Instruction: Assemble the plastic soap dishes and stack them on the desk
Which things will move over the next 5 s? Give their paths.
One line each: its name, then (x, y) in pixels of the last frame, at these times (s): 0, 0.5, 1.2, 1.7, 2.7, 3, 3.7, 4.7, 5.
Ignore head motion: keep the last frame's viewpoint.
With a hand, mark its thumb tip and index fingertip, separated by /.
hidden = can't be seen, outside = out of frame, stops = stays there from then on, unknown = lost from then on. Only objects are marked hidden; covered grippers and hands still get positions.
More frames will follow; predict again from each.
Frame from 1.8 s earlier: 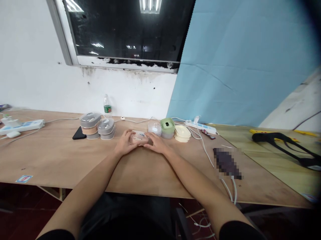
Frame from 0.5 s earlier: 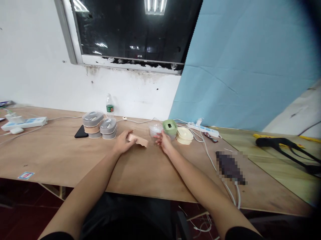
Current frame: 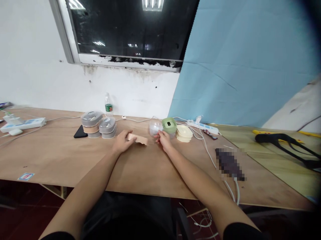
peach soap dish body: (138, 139) (138, 139) (137, 136) (138, 138) (139, 136) (145, 127) (193, 119) (176, 118) (170, 123)
left hand: (135, 138)/(133, 132) (135, 137)/(133, 133) (132, 133)/(131, 129) (134, 136)/(131, 129) (138, 143)/(129, 127) (138, 146)/(130, 129) (138, 149)/(135, 136) stops
right hand: (158, 130)/(158, 134) (156, 131)/(156, 132) (147, 144)/(144, 139) (146, 142)/(144, 137) (145, 143)/(146, 137) (151, 137)/(153, 134) (196, 126)/(194, 128) (183, 121)/(180, 125) (177, 123)/(177, 126)

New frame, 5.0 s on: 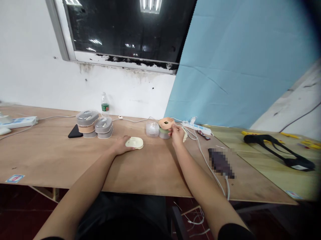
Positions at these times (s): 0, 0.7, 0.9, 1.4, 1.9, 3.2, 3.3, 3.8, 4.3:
cream soap dish base: (134, 143) (135, 142) (135, 142) (136, 137) (189, 119) (179, 128) stops
clear plastic soap dish lid: (103, 123) (103, 123) (103, 123) (103, 123) (103, 123) (105, 122) (105, 121) (107, 122) (130, 133)
grey soap dish body: (104, 127) (104, 127) (104, 127) (104, 127) (104, 127) (107, 125) (107, 124) (109, 126) (130, 136)
left hand: (135, 148)/(131, 137) (135, 149)/(131, 137) (135, 148)/(131, 137) (132, 137)/(130, 132) (128, 134)/(126, 129) (114, 127)/(110, 122) (112, 128)/(106, 121) (111, 128)/(106, 124) (130, 139)/(128, 133)
right hand: (173, 123)/(173, 126) (166, 128)/(169, 130) (165, 128)/(167, 130) (145, 140)/(143, 137) (188, 125)/(191, 126) (180, 130)/(181, 131) (181, 130)/(182, 131) (176, 128)/(177, 129) (144, 142)/(142, 140)

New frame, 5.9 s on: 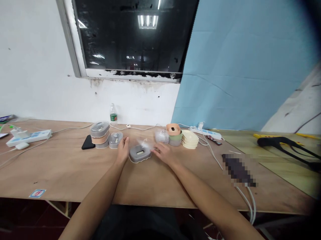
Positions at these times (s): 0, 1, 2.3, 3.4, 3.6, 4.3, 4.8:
clear plastic soap dish lid: (147, 144) (161, 134) stops
grey soap dish body: (140, 153) (142, 152) (132, 138) (138, 141) stops
cream soap dish base: (141, 160) (145, 158) (170, 125) (188, 134) stops
left hand: (128, 138)/(129, 137) (143, 161)/(141, 146) (131, 141)/(129, 137) (138, 146)/(135, 140) stops
right hand: (152, 150)/(152, 148) (166, 138)/(166, 134) (179, 134)/(178, 135) (189, 139)/(191, 135) stops

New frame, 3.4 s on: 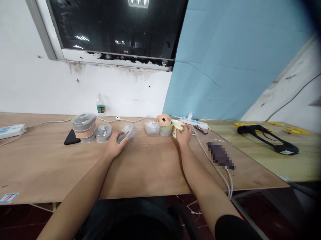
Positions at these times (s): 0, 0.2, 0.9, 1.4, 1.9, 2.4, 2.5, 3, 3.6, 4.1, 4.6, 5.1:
grey soap dish body: (127, 133) (127, 133) (126, 133) (126, 133) (122, 130) (131, 128) (139, 123) (169, 116) (162, 118) stops
clear plastic soap dish lid: (103, 131) (103, 131) (103, 131) (103, 131) (103, 131) (103, 131) (103, 131) (113, 131) (119, 135) (122, 131) (122, 137) (124, 136)
grey soap dish body: (104, 135) (104, 135) (104, 135) (104, 135) (104, 135) (104, 135) (104, 135) (114, 135) (120, 138) (127, 142) (128, 146) (126, 147)
left hand: (127, 138)/(124, 133) (127, 138)/(124, 133) (127, 139)/(124, 133) (127, 138)/(124, 133) (121, 135)/(120, 127) (126, 137)/(126, 130) (122, 135)/(119, 129) (122, 139)/(118, 133) (126, 141)/(120, 132) (121, 131)/(124, 133) (129, 138)/(131, 129) (123, 134)/(121, 129)
right hand: (179, 130)/(180, 126) (180, 129)/(183, 126) (181, 128)/(183, 126) (179, 129)/(181, 127) (157, 132)/(156, 131) (139, 142)/(135, 141) (146, 136)/(143, 132) (170, 125)/(166, 120) (159, 123)/(158, 120) (131, 149)/(133, 142) (127, 144)/(127, 135) (127, 146)/(130, 138)

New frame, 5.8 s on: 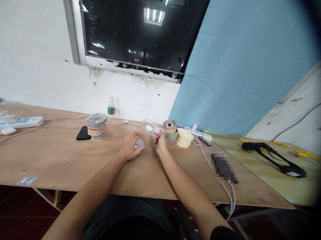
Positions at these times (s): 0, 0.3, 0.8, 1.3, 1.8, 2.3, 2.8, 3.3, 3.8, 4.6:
clear plastic soap dish lid: (151, 129) (157, 130) stops
grey soap dish body: (138, 144) (139, 145) (136, 142) (130, 134) (134, 137) (135, 138) (135, 138) (132, 135) (133, 130) (168, 124)
cream soap dish base: hidden hidden (137, 150) (146, 143) (202, 133) (187, 133) stops
left hand: (144, 147)/(143, 136) (144, 150)/(141, 140) (138, 146)/(134, 136) (131, 134)/(127, 130) (136, 141)/(132, 133) (137, 142)/(133, 133) (137, 142)/(133, 134) (130, 136)/(130, 130) (131, 136)/(131, 130) (135, 139)/(133, 134)
right hand: (160, 131)/(155, 134) (161, 130)/(156, 133) (148, 141)/(147, 137) (156, 136)/(155, 136) (201, 142)/(201, 142) (194, 138)/(193, 139) (194, 137)/(192, 139) (138, 150)/(135, 147) (142, 141)/(138, 140) (168, 125)/(165, 122)

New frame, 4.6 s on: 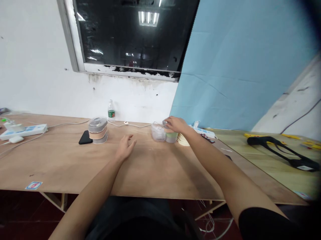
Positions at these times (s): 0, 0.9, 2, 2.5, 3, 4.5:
clear plastic soap dish lid: (98, 123) (119, 121) (138, 143) (137, 142) (138, 143) (160, 133)
grey soap dish body with base: (98, 127) (120, 124) (137, 145) stops
left hand: (135, 140)/(133, 135) (120, 133)/(114, 121) (132, 153)/(131, 138) (134, 152)/(132, 138) (135, 149)/(132, 137) (135, 153)/(134, 141)
right hand: (167, 124)/(165, 121) (147, 144)/(145, 141) (144, 152)/(145, 138) (143, 151)/(145, 137) (143, 152)/(145, 138) (165, 135)/(165, 133)

